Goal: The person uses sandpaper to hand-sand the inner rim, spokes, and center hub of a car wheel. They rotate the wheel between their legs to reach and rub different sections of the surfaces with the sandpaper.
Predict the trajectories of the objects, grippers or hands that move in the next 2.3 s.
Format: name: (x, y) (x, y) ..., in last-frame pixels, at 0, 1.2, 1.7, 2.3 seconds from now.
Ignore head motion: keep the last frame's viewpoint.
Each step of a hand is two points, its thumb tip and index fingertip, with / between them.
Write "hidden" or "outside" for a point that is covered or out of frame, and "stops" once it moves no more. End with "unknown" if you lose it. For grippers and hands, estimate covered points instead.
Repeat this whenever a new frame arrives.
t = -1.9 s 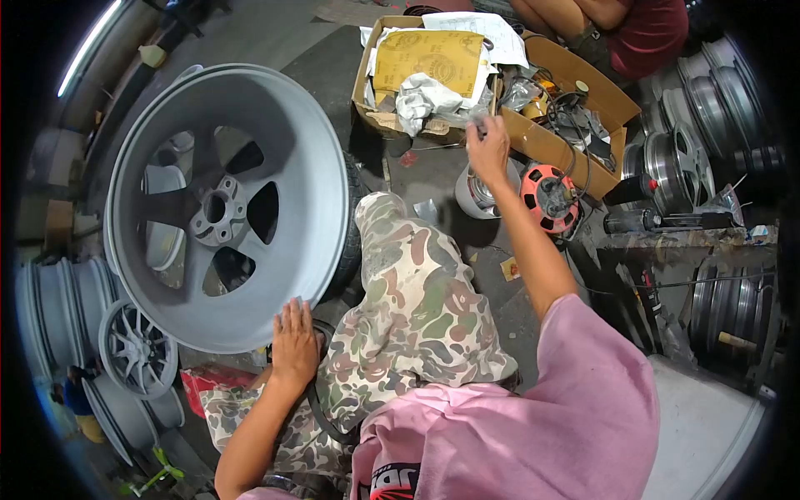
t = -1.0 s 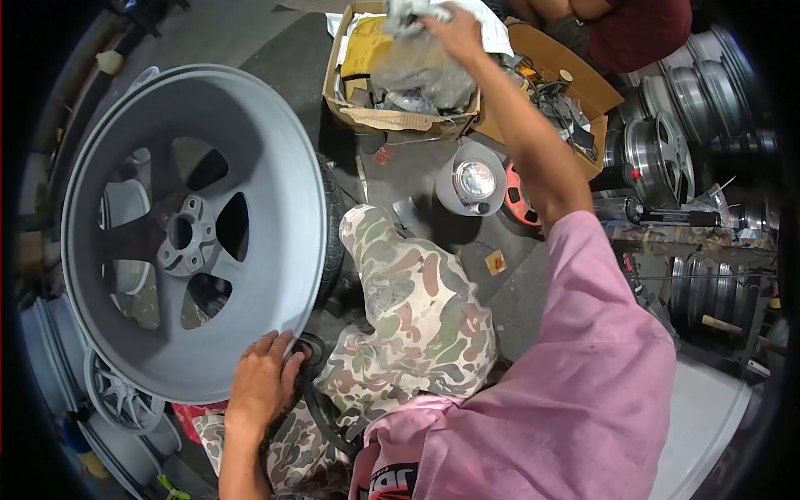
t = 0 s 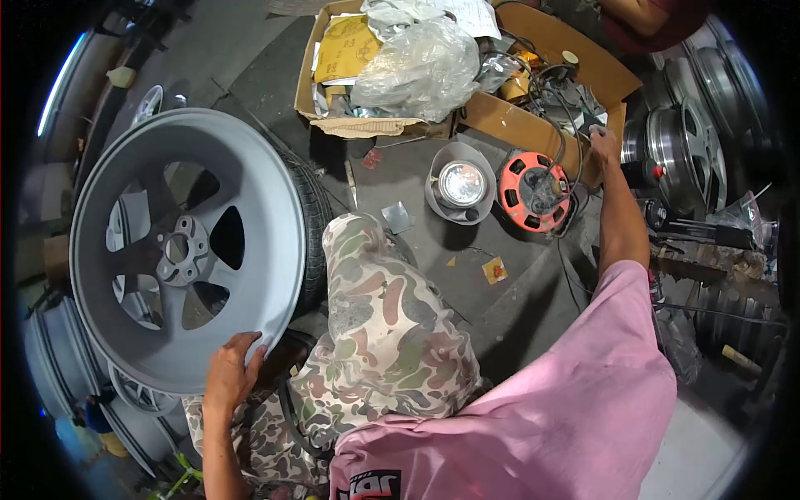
large grey five-spoke wheel: (188, 250) (140, 398) (153, 364) (157, 355)
dark grey sandpaper piece: (596, 127) (148, 375) (294, 250) (296, 261)
left hand: (261, 349)/(257, 337) (147, 398)/(142, 377) (86, 360)/(65, 344) (98, 321)/(94, 303)
right hand: (589, 127)/(594, 127) (164, 374)/(148, 353) (312, 246)/(296, 249) (313, 262)/(287, 263)

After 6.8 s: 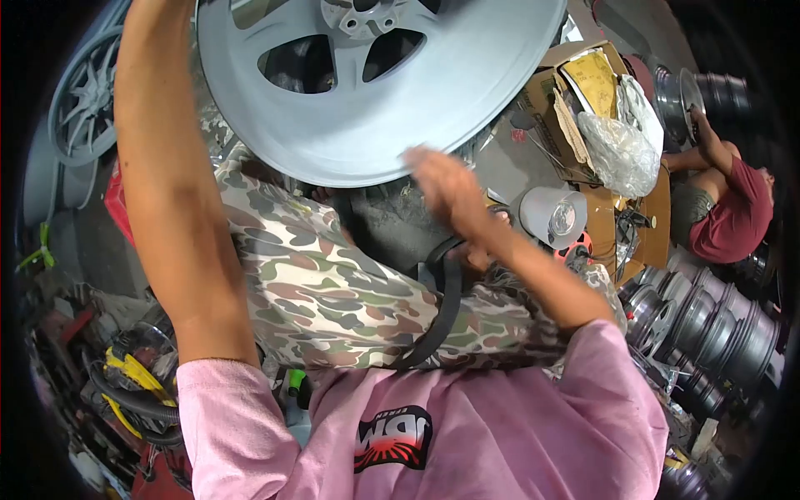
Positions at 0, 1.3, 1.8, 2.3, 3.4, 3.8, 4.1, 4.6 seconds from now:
large grey five-spoke wheel: (372, 56) (390, 75) (403, 75) (401, 74) (404, 76) (388, 52) (371, 60) (349, 63)
dark grey sandpaper piece: (410, 160) (466, 166) (458, 157) (451, 158) (453, 160) (472, 170) hidden hidden
right hand: (425, 179)/(413, 167) (457, 166)/(466, 164) (440, 151)/(455, 153) (429, 151)/(454, 152) (433, 162)/(453, 154) (465, 168)/(473, 173) (498, 140)/(493, 134) (499, 150)/(493, 139)

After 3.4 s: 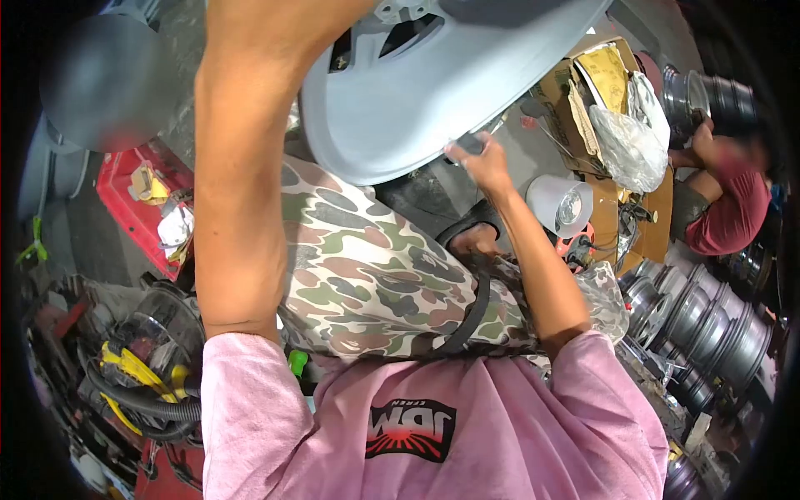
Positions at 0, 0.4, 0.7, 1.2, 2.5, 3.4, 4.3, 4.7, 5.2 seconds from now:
large grey five-spoke wheel: (431, 56) (441, 30) (423, 34) (394, 34) (416, 59) (419, 52) stops
dark grey sandpaper piece: (469, 145) (482, 155) hidden hidden hidden hidden hidden hidden hidden
thin scraper knife: (498, 124) (498, 124) (498, 124) (502, 120) (471, 153) (464, 146) (460, 145) stops
right hand: (449, 146)/(468, 138) (475, 153)/(483, 158) (509, 127)/(504, 120) (509, 136)/(503, 125) (466, 156)/(463, 147) (464, 150)/(461, 147) (462, 152)/(465, 144) stops

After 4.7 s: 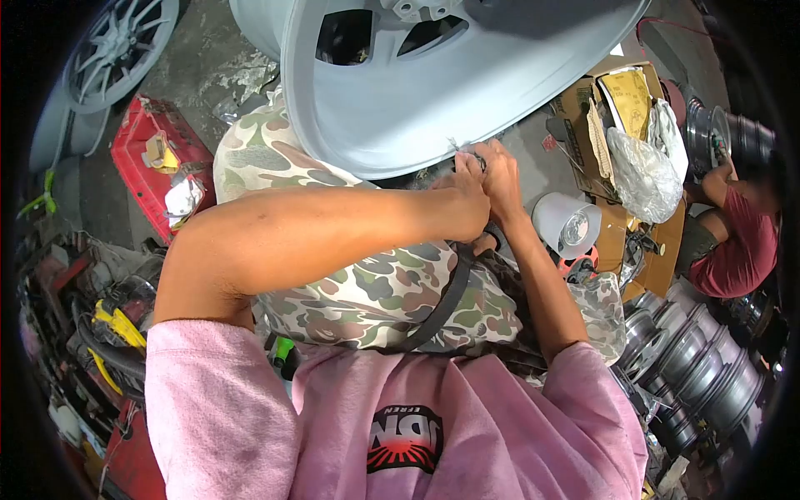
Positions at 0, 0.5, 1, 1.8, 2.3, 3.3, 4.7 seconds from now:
large grey five-spoke wheel: (434, 52) (434, 52) (434, 52) (434, 52) (421, 44) (414, 44) (434, 41)
thin scraper knife: (465, 150) (464, 147) (465, 148) (481, 131) (533, 171) hidden (523, 181)
small yellow-backed sandpaper piece: hidden hidden hidden hidden hidden (510, 171) (457, 145)
left hand: (447, 225)/(453, 208) (445, 228)/(448, 208) (453, 230)/(453, 212) (464, 220)/(450, 202) (469, 205)/(446, 186) (442, 202)/(443, 187) (439, 255)/(443, 242)
right hand: (463, 156)/(469, 151) (465, 153)/(470, 148) (467, 159)/(473, 150) (490, 142)/(492, 137) (527, 170)/(540, 168) (505, 172)/(504, 171) (467, 152)/(458, 146)

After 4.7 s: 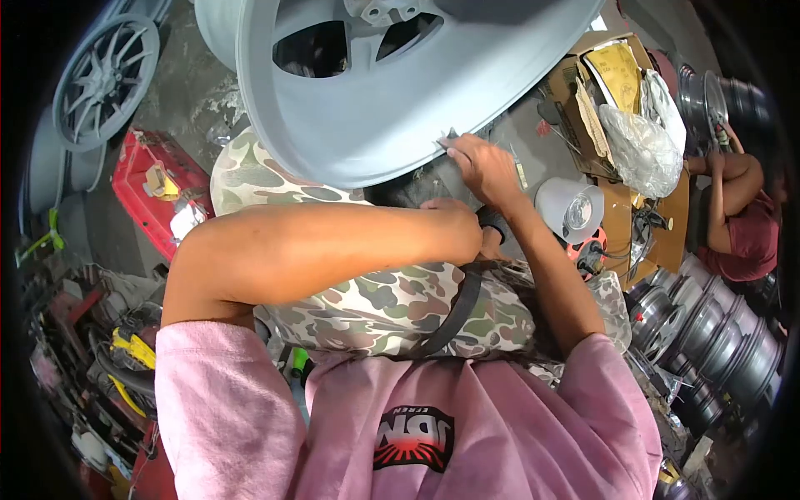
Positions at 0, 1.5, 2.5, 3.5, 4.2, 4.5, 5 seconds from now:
small yellow-backed sandpaper piece: (446, 142) (414, 155) (471, 116) (494, 152) (487, 149) (474, 133) (460, 132)
left hand: (441, 253)/(444, 240) (452, 253)/(446, 246) (469, 272)/(466, 266) (446, 222)/(447, 196) (442, 207)/(444, 187) (437, 237)/(439, 228) (437, 247)/(441, 235)
right hand: (457, 148)/(448, 143) (431, 181)/(418, 154) (488, 128)/(470, 120) (484, 156)/(487, 139) (474, 147)/(482, 136) (463, 136)/(472, 121) (443, 134)/(466, 140)

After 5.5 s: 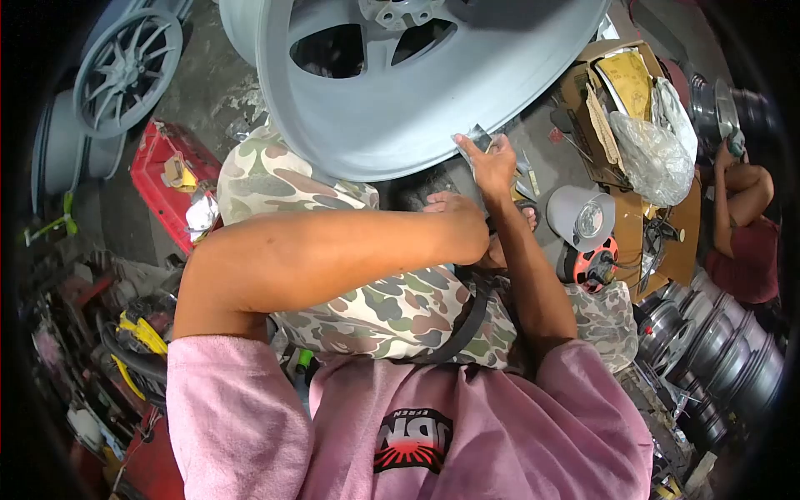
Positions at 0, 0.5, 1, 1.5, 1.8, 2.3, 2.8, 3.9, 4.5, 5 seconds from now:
small yellow-backed sandpaper piece: (480, 139) (468, 133) (468, 134) (471, 133) (467, 142) (474, 141) (513, 123) (474, 130) (517, 91) (522, 94)
left hand: (435, 249)/(438, 235) (446, 250)/(451, 236) (456, 249)/(456, 241) (447, 258)/(451, 246) (450, 245)/(456, 238) (442, 238)/(443, 227) (474, 202)/(477, 182) (544, 227)/(533, 214) (526, 247)/(504, 233) (235, 176)/(232, 146)
right hand: (456, 134)/(483, 145) (450, 135)/(476, 136) (453, 134)/(470, 139) (451, 127)/(472, 136) (447, 135)/(468, 145) (452, 132)/(473, 147) (496, 118)/(511, 124) (485, 140)/(482, 128) (523, 96)/(519, 88) (529, 104)/(522, 90)

